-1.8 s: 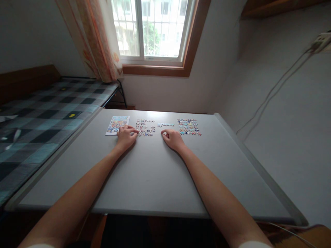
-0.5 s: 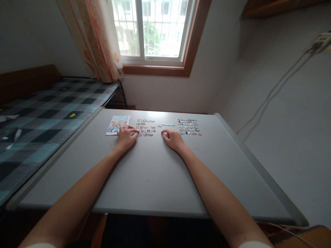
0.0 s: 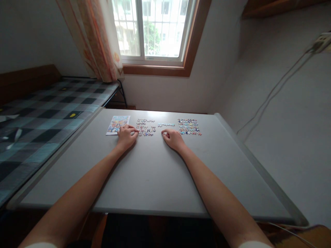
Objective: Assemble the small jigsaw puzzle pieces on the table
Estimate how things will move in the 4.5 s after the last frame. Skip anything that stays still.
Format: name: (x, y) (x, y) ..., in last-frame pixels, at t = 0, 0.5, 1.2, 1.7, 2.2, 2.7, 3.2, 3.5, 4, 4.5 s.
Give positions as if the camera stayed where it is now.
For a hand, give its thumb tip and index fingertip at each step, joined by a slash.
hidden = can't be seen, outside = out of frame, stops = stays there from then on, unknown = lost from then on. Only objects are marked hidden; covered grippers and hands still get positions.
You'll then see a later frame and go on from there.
small jigsaw puzzle piece: (149, 121) (149, 121) (149, 121) (155, 128) (157, 134) (153, 136) stops
left hand: (136, 132)/(139, 133) (134, 129)/(136, 129) (135, 129)/(138, 129) (142, 134)/(146, 132) (150, 139)/(153, 136) stops
right hand: (164, 135)/(161, 134) (157, 126)/(156, 125) (148, 122)/(150, 121) (155, 127)/(155, 125) (156, 135)/(157, 131) (153, 137)/(154, 135) (154, 139)/(153, 136) (153, 139)/(152, 136) (153, 139)/(151, 136) (152, 139)/(150, 139)

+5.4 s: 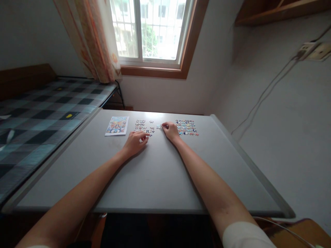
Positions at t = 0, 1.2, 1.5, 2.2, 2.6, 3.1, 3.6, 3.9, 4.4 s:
small jigsaw puzzle piece: (163, 127) (159, 132) stops
left hand: (147, 139)/(151, 136) (158, 136)/(160, 134) (158, 138)/(161, 134) stops
right hand: (163, 127)/(161, 127) (160, 133)/(158, 135) (160, 133)/(158, 135) (161, 134)/(158, 134) (161, 134)/(158, 135) (161, 135)/(157, 133) stops

